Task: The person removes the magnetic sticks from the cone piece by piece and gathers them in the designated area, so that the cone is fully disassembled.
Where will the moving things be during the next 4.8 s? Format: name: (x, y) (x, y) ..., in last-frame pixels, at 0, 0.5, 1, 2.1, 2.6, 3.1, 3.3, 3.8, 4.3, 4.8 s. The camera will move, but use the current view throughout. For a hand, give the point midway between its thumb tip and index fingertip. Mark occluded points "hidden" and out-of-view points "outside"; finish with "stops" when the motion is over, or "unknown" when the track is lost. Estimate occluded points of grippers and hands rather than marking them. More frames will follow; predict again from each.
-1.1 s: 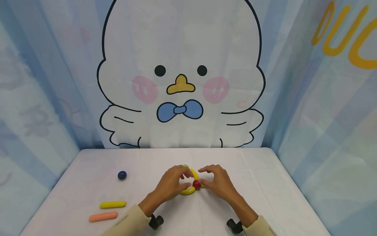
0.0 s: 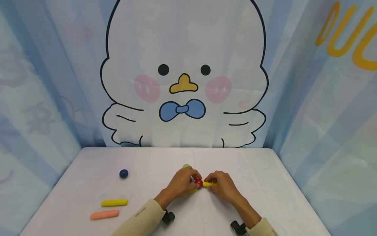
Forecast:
straight yellow stick: (212, 185) (212, 187) (217, 185) (238, 183) (245, 183) stops
left hand: (201, 182) (200, 182) (200, 181) (200, 181) (201, 181) (201, 181) (199, 180) (186, 178) (185, 185) (185, 188)
right hand: (207, 184) (208, 186) (214, 184) (235, 182) (241, 182) (242, 181) (241, 180) (230, 175) (213, 177) (198, 184)

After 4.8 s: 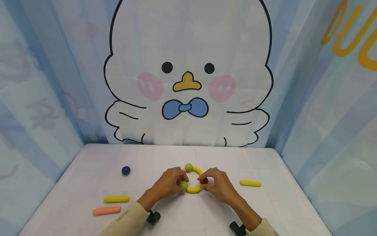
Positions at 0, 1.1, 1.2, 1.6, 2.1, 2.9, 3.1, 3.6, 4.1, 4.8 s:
curved yellow stick: (194, 190) (194, 189) (194, 190) (196, 191) (197, 190) (198, 191) (200, 192) (206, 194) stops
green ball: (183, 186) (184, 186) (184, 186) (183, 184) (181, 183) (178, 181) (176, 181) (172, 178) (170, 173) (169, 172)
left hand: (187, 186) (188, 186) (188, 186) (187, 185) (186, 184) (183, 182) (181, 181) (177, 178) (173, 173) (187, 172)
right hand: (200, 182) (194, 188) (194, 188) (196, 189) (199, 181) (203, 179) (204, 179) (204, 179) (204, 180) (206, 178)

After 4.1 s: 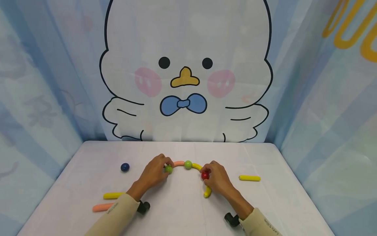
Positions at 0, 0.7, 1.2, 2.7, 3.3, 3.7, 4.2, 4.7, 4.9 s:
curved yellow stick: (209, 191) (208, 190) (208, 189) (218, 190) (233, 181) stops
green ball: (168, 170) (168, 169) (168, 169) (168, 169) (168, 169) (168, 169) (168, 168) (169, 167) (175, 165)
left hand: (172, 170) (186, 169) (203, 174) (206, 176) (205, 177) (206, 177) (205, 178) (203, 178) (200, 177)
right hand: (203, 176) (205, 174) (209, 181) (217, 185) (233, 176) (235, 177) (232, 175) (229, 173) (226, 172)

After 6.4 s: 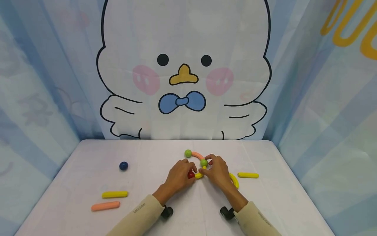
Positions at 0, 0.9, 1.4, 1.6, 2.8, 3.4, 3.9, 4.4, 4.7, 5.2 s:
red ball: (191, 175) (188, 178) (175, 172) (168, 170) (138, 161) (136, 160) (132, 161) stops
green ball: (204, 163) (203, 163) (203, 164) (202, 163) (203, 164) (202, 164) (201, 165) (196, 164) stops
green ball: (188, 153) (187, 154) (186, 154) (186, 154) (186, 154) (185, 155) (184, 157) (177, 161) (175, 160) (176, 157)
curved pink stick: (197, 155) (196, 155) (196, 155) (196, 155) (196, 156) (195, 156) (194, 157) (187, 159) (185, 160) hidden
left hand: (197, 175) (193, 178) (180, 173) (173, 171) (143, 162) (141, 160) (143, 158) (169, 159) (183, 161) (194, 162)
right hand: (204, 164) (202, 164) (202, 164) (201, 165) (201, 165) (201, 165) (201, 165) (199, 165) (198, 165) (199, 170)

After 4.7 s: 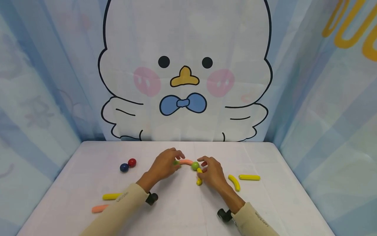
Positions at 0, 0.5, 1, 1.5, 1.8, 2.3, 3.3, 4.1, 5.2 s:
curved yellow stick: (200, 178) (200, 178) (201, 179) (213, 171) (221, 171) (223, 183) (223, 192) hidden hidden
green ball: (195, 166) (196, 167) (194, 168) (192, 169) (191, 169) (188, 169) (184, 170) (187, 174) (162, 176)
green ball: (176, 162) (177, 159) (178, 156) (179, 153) (181, 153) (184, 153) (195, 157) stops
curved pink stick: (186, 161) hidden hidden hidden hidden hidden (193, 168) stops
left hand: (184, 162) (195, 163) (195, 167) (196, 168) (196, 168) (192, 169) (190, 171) (191, 175) (165, 176)
right hand: (199, 166) (200, 172) (201, 173) (212, 166) (219, 166) (221, 178) (203, 165) (196, 160) (196, 159)

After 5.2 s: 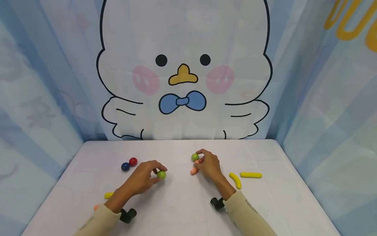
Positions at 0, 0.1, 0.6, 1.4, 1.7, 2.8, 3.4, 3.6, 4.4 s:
green ball: (161, 175) (157, 174) (135, 168) (111, 166) stops
green ball: (195, 157) (195, 157) (195, 157) (195, 158) (195, 158) (183, 167) stops
left hand: (165, 175) (161, 174) (139, 168) (116, 166) (117, 167) (157, 161) (185, 168) stops
right hand: (196, 158) (196, 158) (196, 158) (196, 158) (196, 158) (189, 163) (190, 169) (191, 170) (202, 171)

